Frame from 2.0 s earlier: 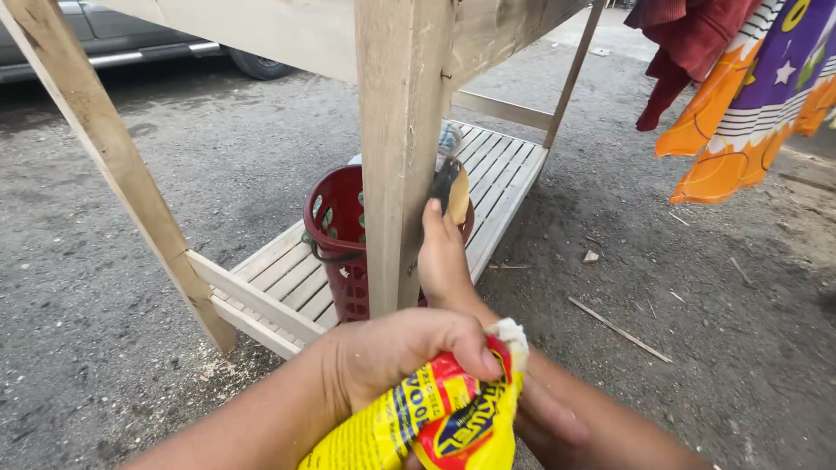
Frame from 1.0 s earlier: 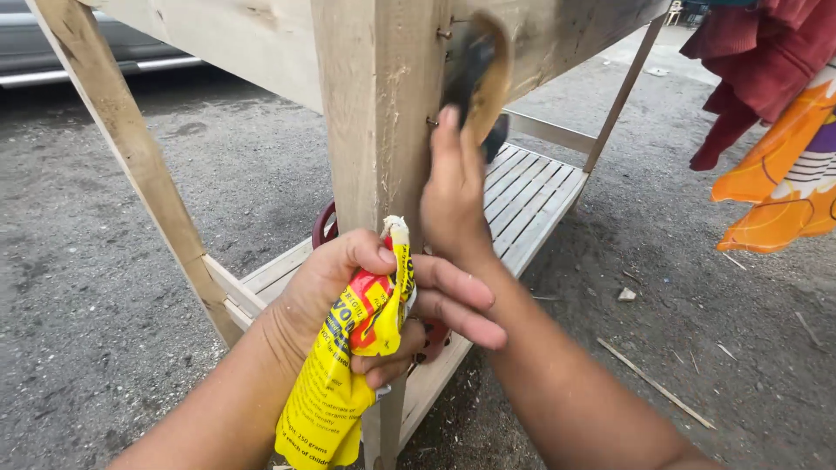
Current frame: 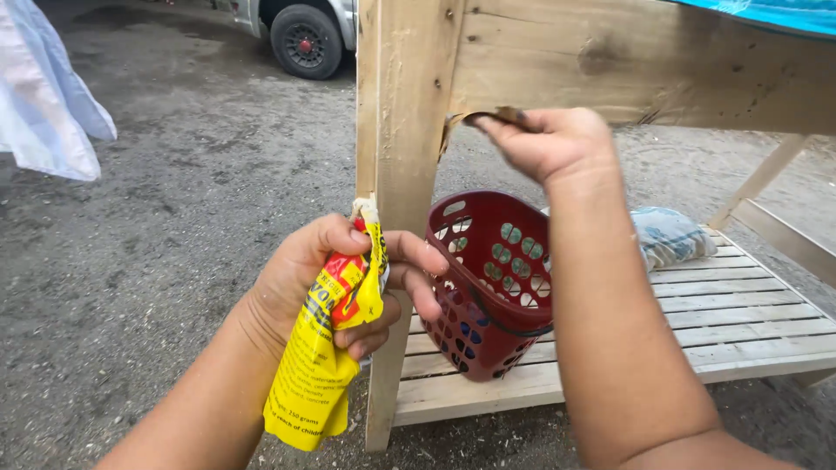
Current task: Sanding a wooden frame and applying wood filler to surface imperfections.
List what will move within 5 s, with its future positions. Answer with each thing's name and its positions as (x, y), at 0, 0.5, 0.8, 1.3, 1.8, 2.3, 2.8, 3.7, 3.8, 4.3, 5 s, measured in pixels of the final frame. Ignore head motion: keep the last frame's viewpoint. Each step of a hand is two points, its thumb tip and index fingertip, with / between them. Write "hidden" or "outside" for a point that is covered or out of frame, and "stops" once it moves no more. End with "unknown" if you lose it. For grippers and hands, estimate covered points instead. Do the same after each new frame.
yellow wood glue pouch: (327, 333) (245, 343) (183, 387) (208, 400) (273, 361) (268, 345) (196, 337) (197, 337) (241, 296) (357, 262) (407, 242)
black sandpaper sheet with tan backing: (490, 119) (480, 136) (416, 111) (387, 140) (330, 366) (317, 322) (76, 324) (146, 271) (213, 252) (333, 234) (387, 213)
left hand: (350, 240)/(425, 268) (274, 252)/(338, 269) (216, 286)/(284, 302) (225, 313)/(271, 322) (254, 282)/(279, 290) (237, 267)/(265, 270) (103, 300)/(145, 287) (222, 298)/(199, 287) (270, 291)/(248, 281) (371, 269)/(359, 260) (412, 253)/(403, 241)
right hand: (536, 112)/(506, 101) (521, 131)/(501, 118) (393, 176)/(379, 120) (380, 226)/(380, 206) (315, 347)/(300, 341) (275, 295)/(262, 244) (207, 398)/(197, 373) (249, 295)/(247, 239) (281, 278)/(267, 222) (409, 272)/(390, 236) (442, 264)/(422, 222)

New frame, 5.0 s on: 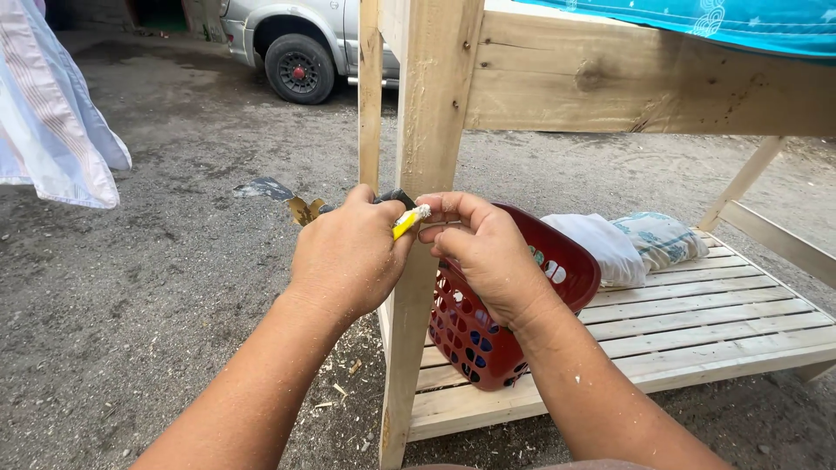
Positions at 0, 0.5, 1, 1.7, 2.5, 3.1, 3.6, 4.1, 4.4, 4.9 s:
yellow wood glue pouch: (406, 223) (402, 216) (379, 210) (380, 205) (417, 192) (408, 227) (392, 234) (477, 191) (550, 149) (591, 118)
black sandpaper sheet with tan backing: (388, 198) (383, 195) (362, 188) (367, 182) (407, 165) (398, 166) (393, 159) (504, 205) (595, 164) (644, 130)
blue patterned mattress: (718, 20) (718, 20) (718, 20) (718, 20) (718, 20) (718, 20) (718, 20) (718, 20) (718, 20) outside
left hand: (411, 231)/(403, 223) (406, 225)/(391, 221) (389, 213)/(377, 213) (391, 205)/(379, 207) (432, 183)/(417, 195) (421, 182)/(406, 198) (417, 176)/(402, 197) (513, 130)/(515, 152) (599, 81)/(600, 113) (637, 47)/(648, 80)
right hand: (439, 241)/(419, 207) (449, 240)/(426, 205) (518, 109)/(550, 45) (503, 114)/(490, 41) (520, 95)/(487, 31) (506, 107)/(482, 40) (535, 105)/(518, 33) (569, 99)/(572, 21) (658, 29)/outside outside

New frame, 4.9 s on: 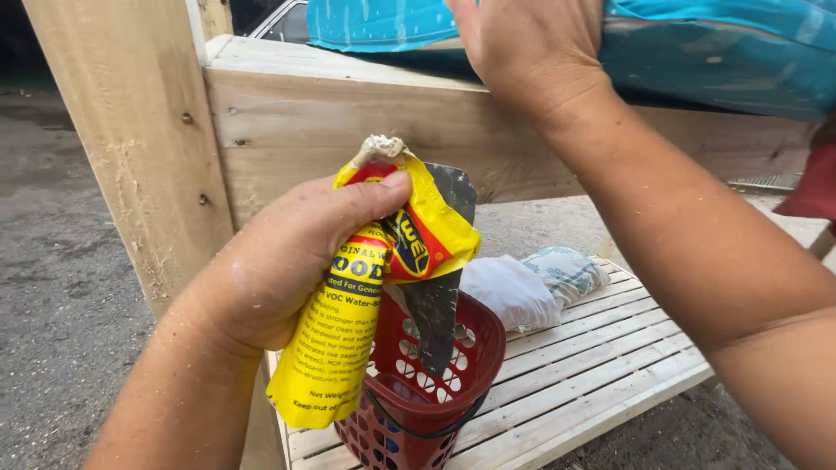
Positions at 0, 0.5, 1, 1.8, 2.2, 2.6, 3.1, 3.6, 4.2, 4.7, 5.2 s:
yellow wood glue pouch: (355, 281) (335, 254) (347, 241) (327, 336) (358, 253) (396, 235) (407, 244) (288, 153) (244, 154) (243, 139) (128, 167)
black sandpaper sheet with tan backing: (435, 290) (394, 270) (403, 245) (289, 222) (174, 293) (214, 301) (465, 256) (386, 166) (339, 163) (300, 158) outside
blue patterned mattress: (627, 39) (476, 42) outside stops
left hand: (394, 176)/(432, 209) (372, 164)/(405, 194) (371, 143)/(396, 168) (329, 268)/(325, 253) (350, 264)/(345, 256) (388, 243)/(389, 236) (441, 131)/(455, 156) outside/(352, 53) outside/(296, 48) outside/(267, 12) outside/(117, 21)
right hand: (450, 18)/(483, 17) (548, 38)/(583, 38) (580, 51)/(575, 41) (396, 267)/(358, 220) (401, 275)/(372, 231) (445, 265)/(422, 218) (410, 13)/outside outside outside outside outside

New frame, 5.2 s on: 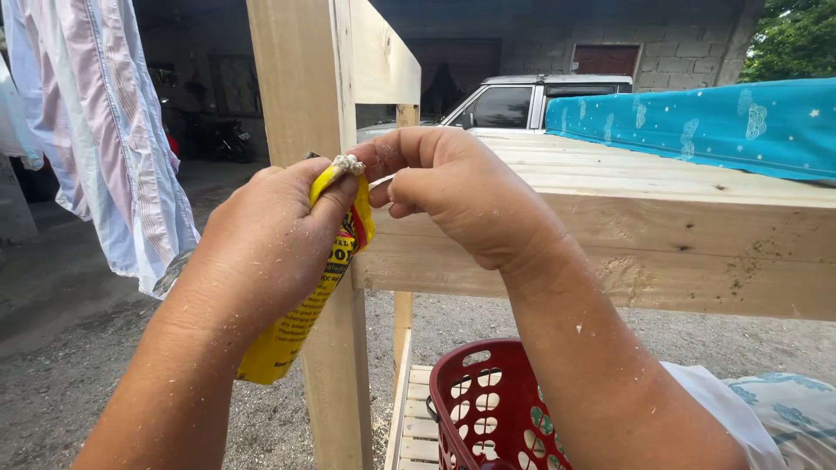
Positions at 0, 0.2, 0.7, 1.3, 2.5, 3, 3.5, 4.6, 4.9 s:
yellow wood glue pouch: (327, 272) (321, 264) (327, 253) (317, 273) (329, 286) (372, 288) (389, 289) (381, 340) (389, 345)
black sandpaper sheet with tan backing: (176, 272) (165, 260) (161, 252) (338, 292) (350, 306) (361, 251) (371, 197) (393, 366) (398, 376)
left hand: (350, 183)/(345, 196) (345, 177)/(340, 186) (337, 165)/(330, 187) (350, 175)/(349, 203) (360, 195)/(361, 222) (401, 199)/(402, 208) (391, 229)/(393, 205) (425, 257)/(433, 280) (438, 265)/(437, 301)
right hand: (392, 190)/(355, 167) (379, 189)/(350, 167) (407, 166)/(371, 129) (414, 77)/(406, 45) (441, 55)/(431, 32) (441, 210)/(413, 176) (430, 238)/(406, 209) (490, 179)/(498, 181) (418, 177)/(405, 174)

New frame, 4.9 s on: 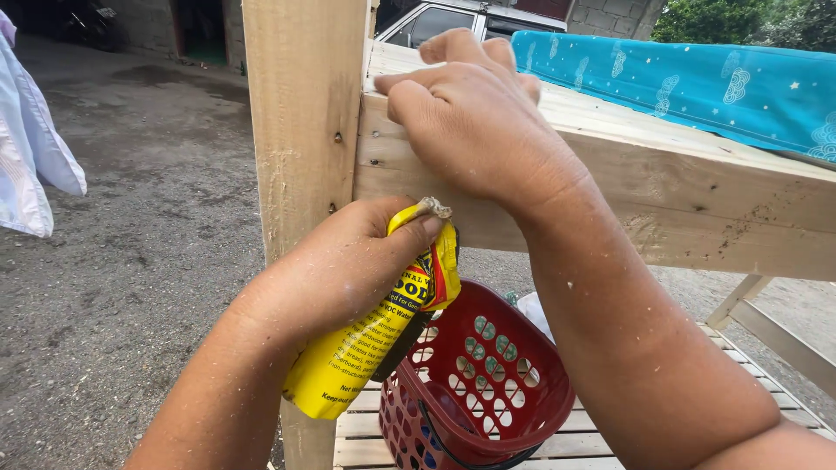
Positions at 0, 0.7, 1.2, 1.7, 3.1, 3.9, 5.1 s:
yellow wood glue pouch: (385, 311) (410, 304) (380, 313) (215, 294) (135, 298) (155, 274) (175, 301)
black sandpaper sheet with tan backing: (400, 346) (428, 316) (181, 297) hidden outside outside (245, 273)
left hand: (449, 215)/(438, 255) (455, 204)/(446, 205) (403, 210)/(388, 187) (229, 172)/(215, 181) (138, 162)/(146, 168) (122, 129)/(124, 185) (191, 253)/(183, 202)
right hand: (420, 96)/(393, 91) (523, 227)/(472, 182) (459, 235)/(407, 189) outside (216, 184)/(154, 141) (220, 181)/(149, 166) (208, 223)/(250, 117)

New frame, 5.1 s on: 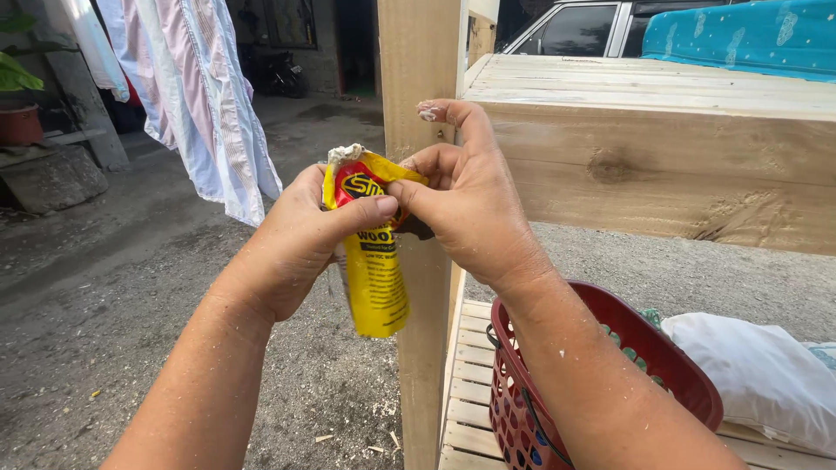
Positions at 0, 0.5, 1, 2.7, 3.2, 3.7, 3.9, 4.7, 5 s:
yellow wood glue pouch: (370, 242) (366, 238) (366, 252) (370, 251) (358, 250) (405, 283) (425, 297) (523, 293) (515, 294)
black sandpaper sheet with tan backing: (414, 226) (422, 222) (397, 267) (400, 260) (415, 248) (435, 283) (452, 301) (564, 336) (553, 331)
left hand: (389, 203)/(375, 176) (388, 207)/(397, 186) (362, 205)/(388, 183) (380, 203)/(390, 197) (379, 166)/(395, 173) (434, 206)/(433, 202) (462, 221)/(452, 223) (597, 207)/(582, 245) (584, 213)/(577, 248)
right hand: (394, 187)/(424, 113) (401, 163)/(454, 76) (420, 194)/(407, 147) outside (483, 29)/outside (497, 215)/(453, 174) (517, 234)/(477, 204) (629, 58)/(602, 48) (624, 88)/(617, 92)

